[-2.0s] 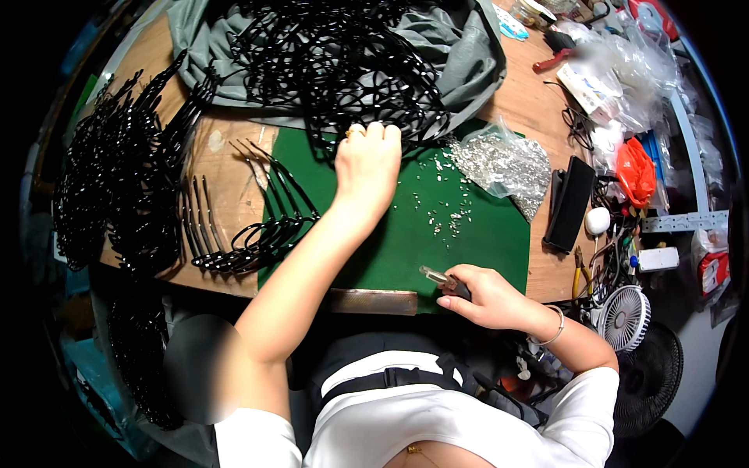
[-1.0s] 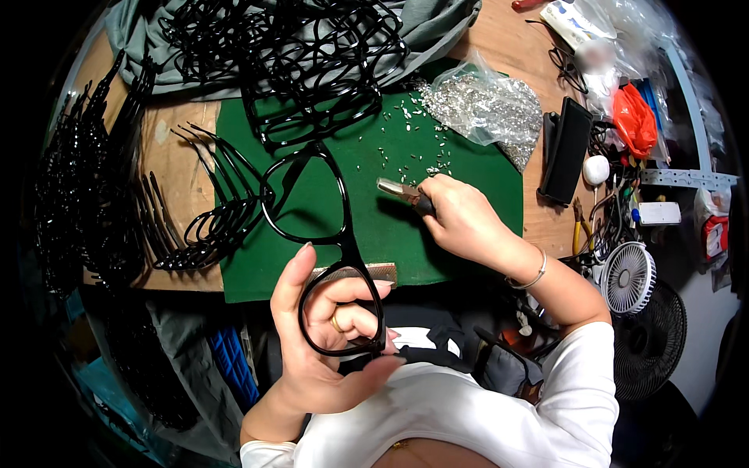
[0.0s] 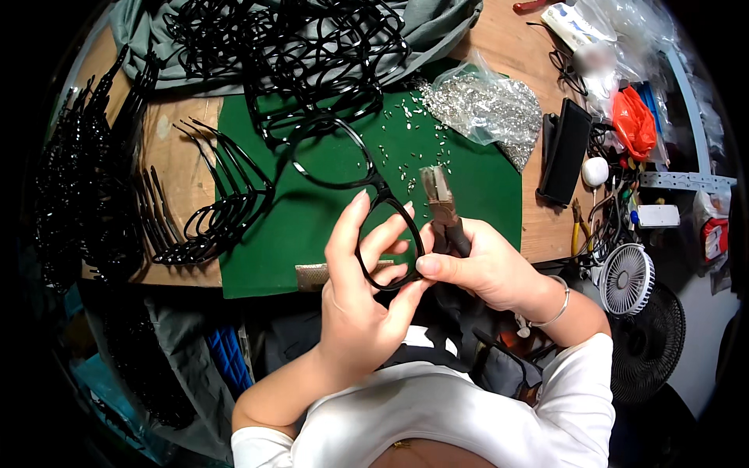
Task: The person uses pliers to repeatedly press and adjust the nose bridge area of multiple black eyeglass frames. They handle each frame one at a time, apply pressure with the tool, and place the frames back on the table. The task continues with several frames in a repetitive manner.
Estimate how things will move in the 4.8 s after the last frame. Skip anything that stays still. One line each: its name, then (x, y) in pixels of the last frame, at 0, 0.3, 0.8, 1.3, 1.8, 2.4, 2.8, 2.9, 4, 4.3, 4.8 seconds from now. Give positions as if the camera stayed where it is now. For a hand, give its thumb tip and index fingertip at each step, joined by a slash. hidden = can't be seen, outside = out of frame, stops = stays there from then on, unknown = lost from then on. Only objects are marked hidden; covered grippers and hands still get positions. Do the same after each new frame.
flat-jaw pliers with dark handles: (447, 220) (465, 251) (434, 303) (442, 255) (426, 213) (430, 219) (427, 230) (444, 258) (428, 245) (430, 233) (420, 226)
black eyeglass frame: (378, 187) (358, 190) (364, 196) (363, 223) (371, 283) (395, 280) (392, 327) (384, 331) (380, 334) (337, 263) (216, 234)
left hand: (421, 280)/(357, 197) (408, 316)/(330, 200) (401, 315)/(326, 202) (397, 330)/(337, 223) (380, 338)/(370, 301) (406, 313)/(382, 257) (397, 344)/(380, 270) (385, 353)/(375, 283) (380, 350)/(380, 287) (348, 289)/(332, 238) (245, 217)/(203, 185)
right hand: (421, 260)/(425, 260) (437, 299)/(437, 288) (424, 332)/(441, 307) (434, 272)/(441, 255) (439, 222)/(439, 210) (394, 245)/(400, 247) (405, 263)/(401, 268) (423, 300)/(421, 294) (421, 274)/(427, 250) (416, 253)/(419, 237) (411, 245)/(416, 229)

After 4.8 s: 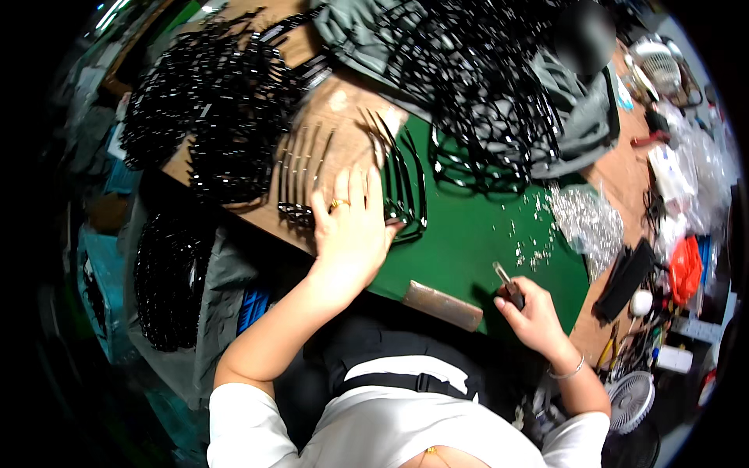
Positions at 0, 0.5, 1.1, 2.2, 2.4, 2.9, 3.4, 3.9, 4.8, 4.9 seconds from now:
flat-jaw pliers with dark handles: (513, 292) (518, 294) (516, 291) (530, 275) (523, 278) (532, 311) (537, 295) (546, 291) (537, 293) (536, 291)
nested stack of black eyeglass frames: (355, 211) (343, 280) hidden hidden hidden hidden hidden hidden hidden hidden
black eyeglass frame: hidden hidden hidden (470, 251) (476, 254) (480, 244) (514, 245) (502, 238) stops
left hand: (393, 219)/(377, 174) (311, 293)/(317, 278) (292, 200)/(296, 152) (468, 330)/(441, 237) (469, 337)/(455, 241) (491, 322)/(475, 252) (499, 330)/(496, 242) (498, 326)/(490, 239) (501, 326)/(485, 232) (501, 328)/(483, 233)
right hand: (500, 303)/(508, 293) (503, 304)/(509, 296) (501, 299)/(508, 289) (528, 285)/(532, 278) (523, 288)/(530, 280) (500, 315)/(503, 310) (510, 316)/(511, 320) (511, 309)/(513, 302) (509, 307)/(504, 314) (511, 309)/(503, 315)

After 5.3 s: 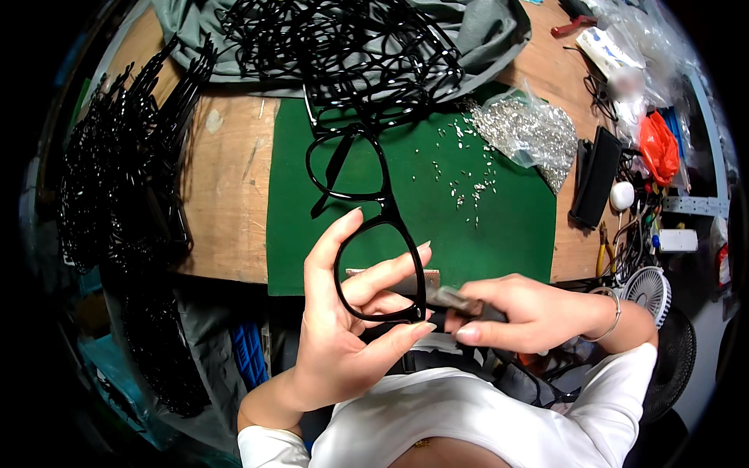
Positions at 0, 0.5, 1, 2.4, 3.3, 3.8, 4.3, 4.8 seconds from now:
flat-jaw pliers with dark handles: (480, 309) (465, 308) (493, 226) (463, 240) (472, 247) (465, 306) (475, 267) (479, 245)
black eyeglass frame: (387, 207) (399, 211) (386, 264) (435, 327) (427, 331) (418, 349) (420, 345) (324, 287)
left hand: (424, 326)/(341, 212) (434, 317)/(365, 214) (409, 334)/(368, 265) (436, 347)/(426, 278) (424, 350)/(419, 286) (414, 361)/(422, 308) (420, 357)/(426, 297) (300, 181)/(299, 155)
right hand: (462, 333)/(457, 320) (453, 333)/(464, 315) (482, 243)/(488, 217) (444, 264)/(440, 274) (452, 285)/(447, 284) (453, 331)/(460, 318) (464, 296)/(467, 287) (462, 263)/(465, 254)

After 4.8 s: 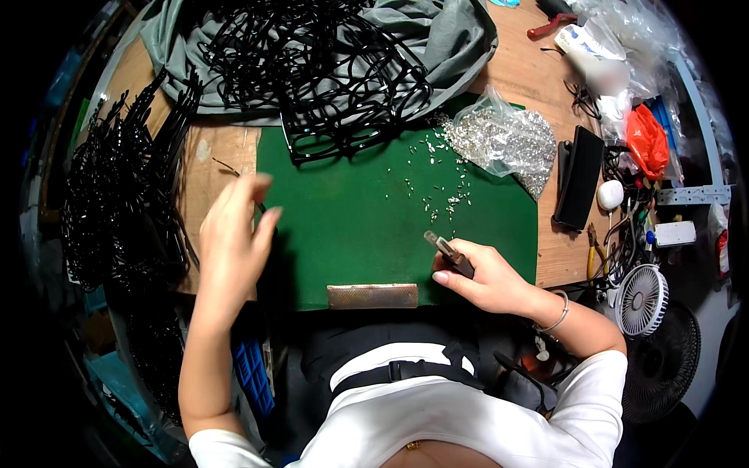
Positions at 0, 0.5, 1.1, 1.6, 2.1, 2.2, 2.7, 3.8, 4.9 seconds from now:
flat-jaw pliers with dark handles: (454, 257) (463, 252) (456, 212) (471, 263) (474, 209) (489, 213) (444, 210) (441, 208) (447, 260)
black eyeglass frame: (303, 305) (241, 260) stops
black eyeglass frame: hidden (397, 117) (382, 254) (381, 227) (370, 167) (362, 167) (319, 208) (390, 204) (363, 218)
left hand: (278, 206)/(275, 183) (362, 85)/(383, 102) (416, 341)/(354, 256) (431, 307)/(366, 241) (419, 257)/(361, 182) (409, 255)/(346, 180) (392, 299)/(298, 222) (407, 256)/(389, 209) (413, 320)/(334, 230)
right hand: (437, 276)/(441, 267) (468, 266)/(462, 241) (459, 225)/(465, 215) (433, 293)/(438, 287) (449, 229)/(445, 224) (462, 233)/(463, 227) (448, 225)/(454, 215) (451, 216)/(455, 205) (423, 299)/(418, 293)

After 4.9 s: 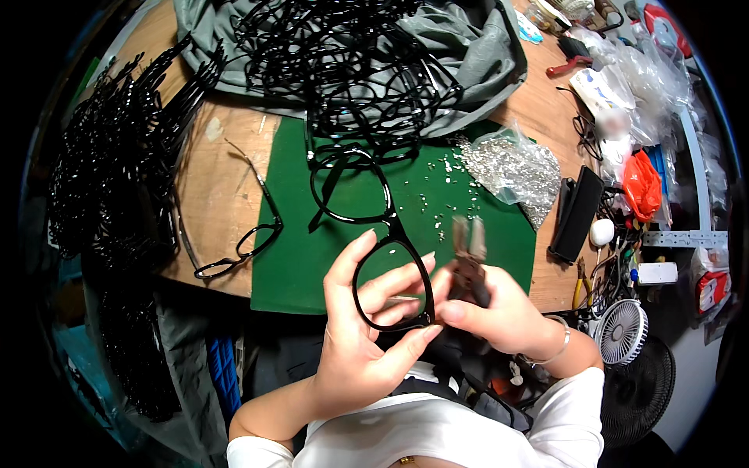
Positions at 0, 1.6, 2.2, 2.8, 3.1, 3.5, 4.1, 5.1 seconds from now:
flat-jaw pliers with dark handles: (469, 275) (473, 251) (452, 231) (459, 270) (451, 252) (445, 260) (452, 328) (516, 306)
black eyeglass frame: (393, 225) (381, 286) (403, 321) (410, 312) (418, 311) (416, 342) (403, 364) (326, 288)
left hand: (429, 331)/(364, 233) (397, 351)/(365, 284) (407, 339)/(402, 314) (420, 331)/(400, 284) (422, 336)/(408, 285) (415, 357)/(408, 297) (398, 376)/(405, 332) (344, 319)/(342, 286)
right hand: (445, 310)/(436, 305) (471, 263)/(472, 244) (454, 244)/(457, 231) (431, 286)/(434, 275) (421, 275)/(423, 275) (423, 284)/(422, 295) (437, 348)/(437, 334) (467, 335)/(470, 321)

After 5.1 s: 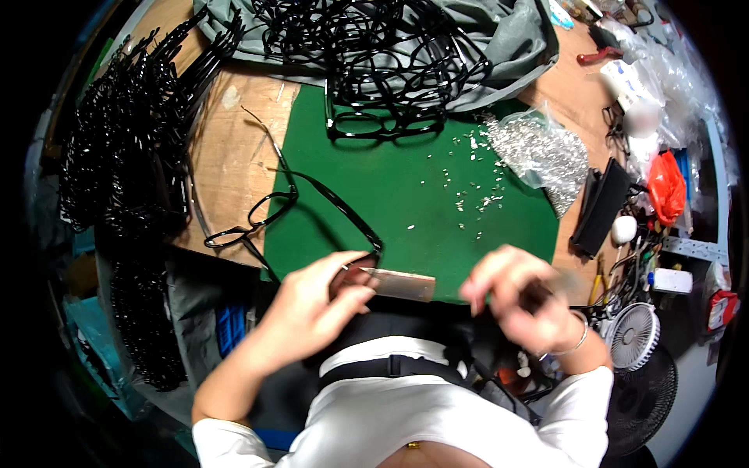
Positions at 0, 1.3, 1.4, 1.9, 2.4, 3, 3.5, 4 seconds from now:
flat-jaw pliers with dark handles: (538, 295) (411, 269) (446, 268) (490, 211) (503, 246) (508, 245) (524, 258) (484, 326)
black eyeglass frame: (339, 260) (257, 214) stops
black eyeglass frame: hidden (499, 94) (434, 158) (417, 224) (418, 200) (459, 182) (477, 205) (433, 209)
left hand: (355, 294)/(356, 259) (421, 130)/(427, 82) (418, 293)/(366, 145) (439, 334)/(388, 228) (453, 303)/(402, 207) (477, 285)/(442, 188) (479, 310)/(440, 196) (442, 328)/(398, 210)
right hand: (484, 322)/(489, 306) (437, 266)/(423, 231) (459, 271)/(448, 234) (485, 224)/(495, 216) (476, 262)/(481, 247) (486, 266)/(481, 254) (488, 285)/(475, 251) (468, 352)/(465, 336)

